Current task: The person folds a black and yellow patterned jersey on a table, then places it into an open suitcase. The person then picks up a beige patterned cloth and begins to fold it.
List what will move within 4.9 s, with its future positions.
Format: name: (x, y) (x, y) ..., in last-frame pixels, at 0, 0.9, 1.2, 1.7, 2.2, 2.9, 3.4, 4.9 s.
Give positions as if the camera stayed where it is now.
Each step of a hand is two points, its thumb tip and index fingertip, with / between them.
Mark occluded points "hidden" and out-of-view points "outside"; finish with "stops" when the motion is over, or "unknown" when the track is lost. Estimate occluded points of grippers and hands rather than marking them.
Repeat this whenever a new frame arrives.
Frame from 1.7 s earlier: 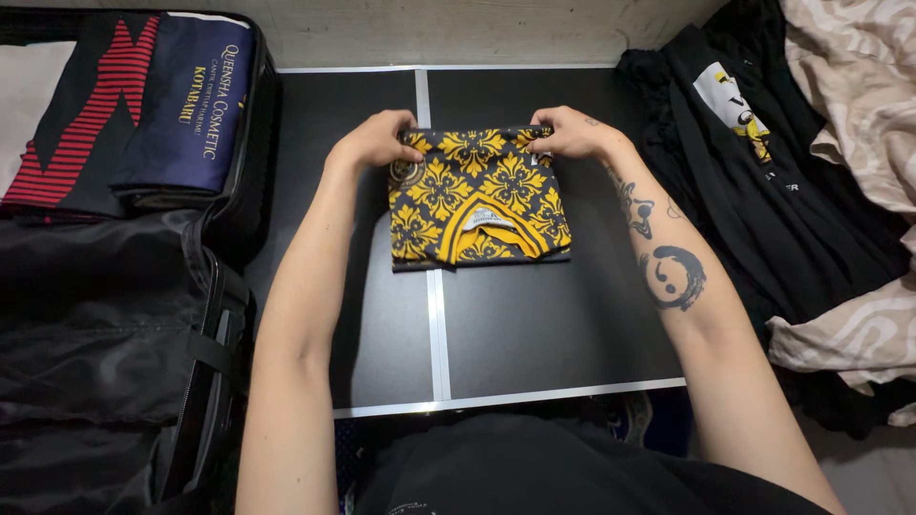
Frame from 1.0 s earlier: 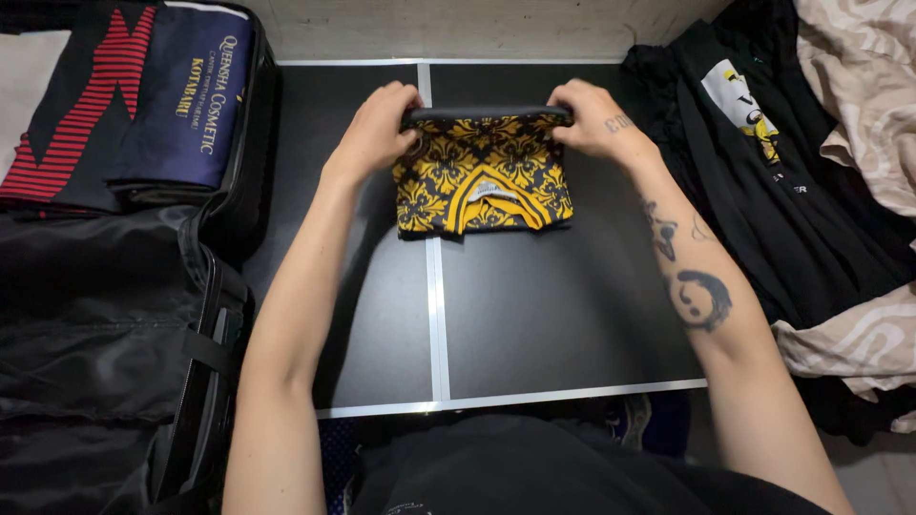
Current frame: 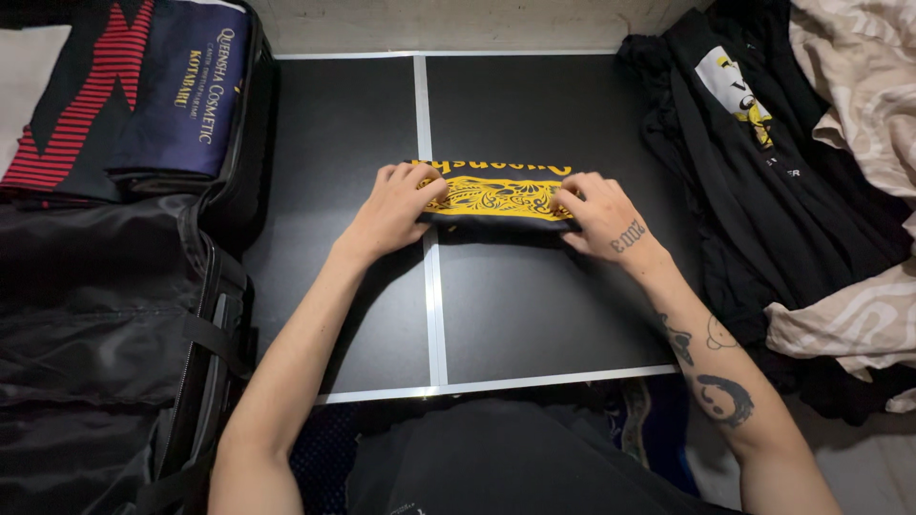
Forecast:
black and yellow patterned jersey: (497, 197) (495, 173) (497, 160) (494, 156) (486, 146) (478, 139) (482, 140) outside
left hand: (430, 219)/(441, 195) (449, 155)/(460, 139) (442, 161)/(452, 149) (443, 184)/(476, 139) (454, 166)/(456, 119) (485, 160)/(467, 101) (424, 120)/(394, 94) outside
right hand: (568, 231)/(558, 200) (561, 174)/(544, 149) (553, 192)/(534, 163) (556, 176)/(519, 142) (537, 177)/(522, 141) (467, 147)/(477, 104) (546, 125)/(561, 102) outside

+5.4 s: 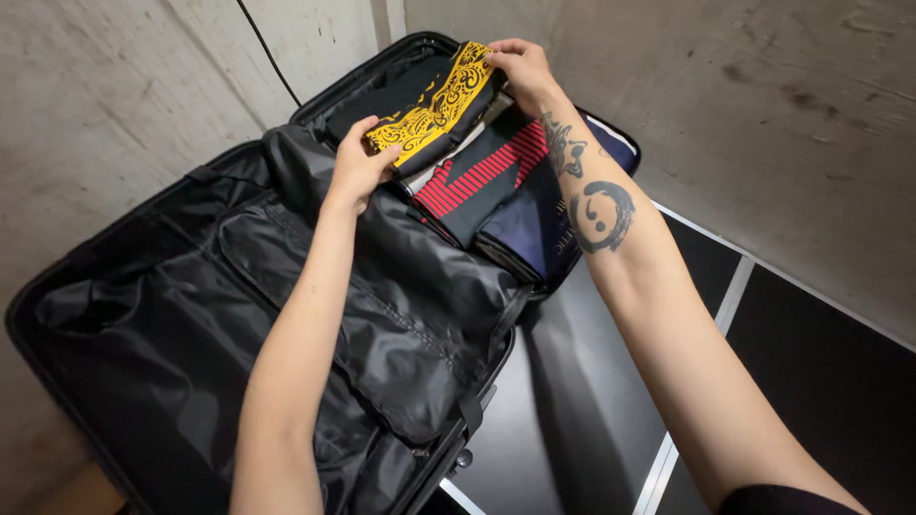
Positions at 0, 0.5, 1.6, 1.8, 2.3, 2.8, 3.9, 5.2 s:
black and yellow patterned jersey: (434, 109) (443, 124) (435, 117) (446, 118) (467, 136) stops
left hand: (399, 150)/(381, 119) (408, 170)/(387, 124) (470, 161)/(436, 104) (479, 158)/(447, 103) (506, 136)/(485, 113) outside (902, 497)/outside (829, 443)/(839, 369)
right hand: (491, 59)/(489, 52) (501, 83)/(504, 66) (443, 99)/(456, 73) (482, 98)/(495, 72) (678, 245)/(694, 211) outside outside outside/(866, 514)

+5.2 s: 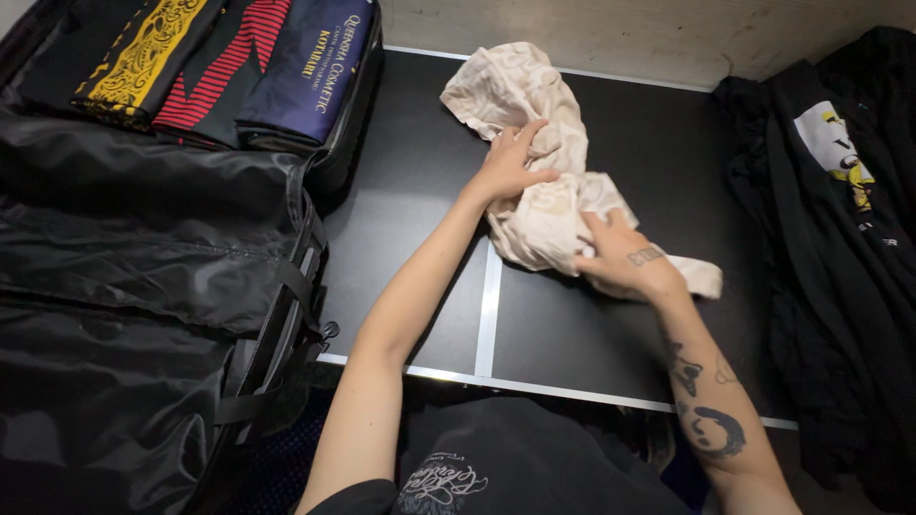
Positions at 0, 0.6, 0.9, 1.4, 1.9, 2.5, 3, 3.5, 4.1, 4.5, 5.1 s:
beige patterned cloth: (547, 169) (539, 222) (544, 234) (553, 240) (547, 222) (521, 238) (534, 226) (529, 238) (542, 215) (493, 190) (529, 240)
left hand: (555, 177)/(544, 118) (538, 143)/(517, 116) (562, 160)/(562, 153) (522, 144)/(530, 119) (468, 119)/(469, 100) (493, 144)/(481, 119) (494, 116)/(502, 76) (484, 125)/(464, 111) (483, 72)/(487, 57) (357, 49)/(335, 39) (532, 123)/(498, 80)
right hand: (575, 262)/(584, 212) (579, 224)/(575, 229) (577, 195)/(598, 157) (614, 176)/(601, 172) (654, 185)/(650, 178) (624, 167)/(611, 173) (595, 95)/(588, 87) (662, 141)/(681, 130) (682, 76)/(683, 69) (632, 105)/(658, 59) (586, 95)/(563, 81)

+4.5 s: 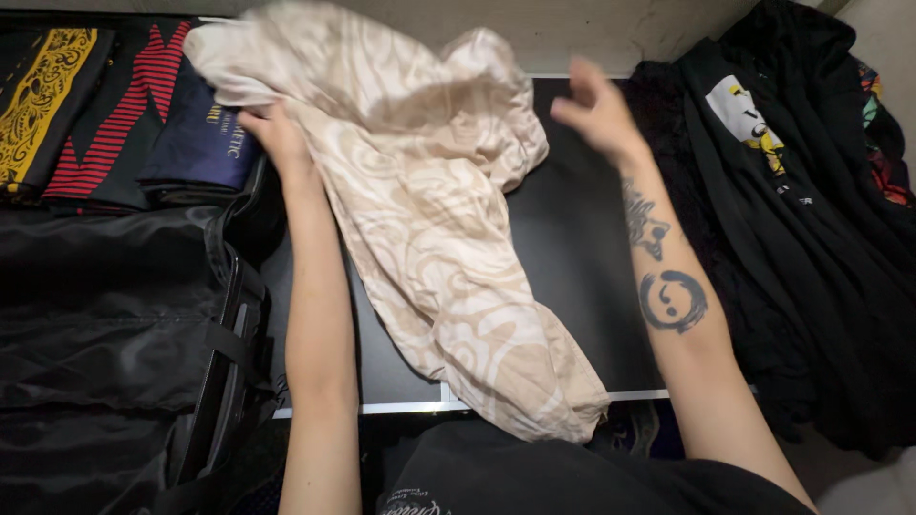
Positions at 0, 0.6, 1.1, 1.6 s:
beige patterned cloth: (437, 207) (477, 255) (481, 258) (480, 214)
left hand: (271, 88)/(247, 80) (461, 139)/(422, 100) (449, 122)/(403, 100) (305, 81)/(257, 65)
right hand: (553, 108)/(570, 61) (506, 106)/(483, 94) (491, 120)/(461, 128) (655, 74)/(642, 70)

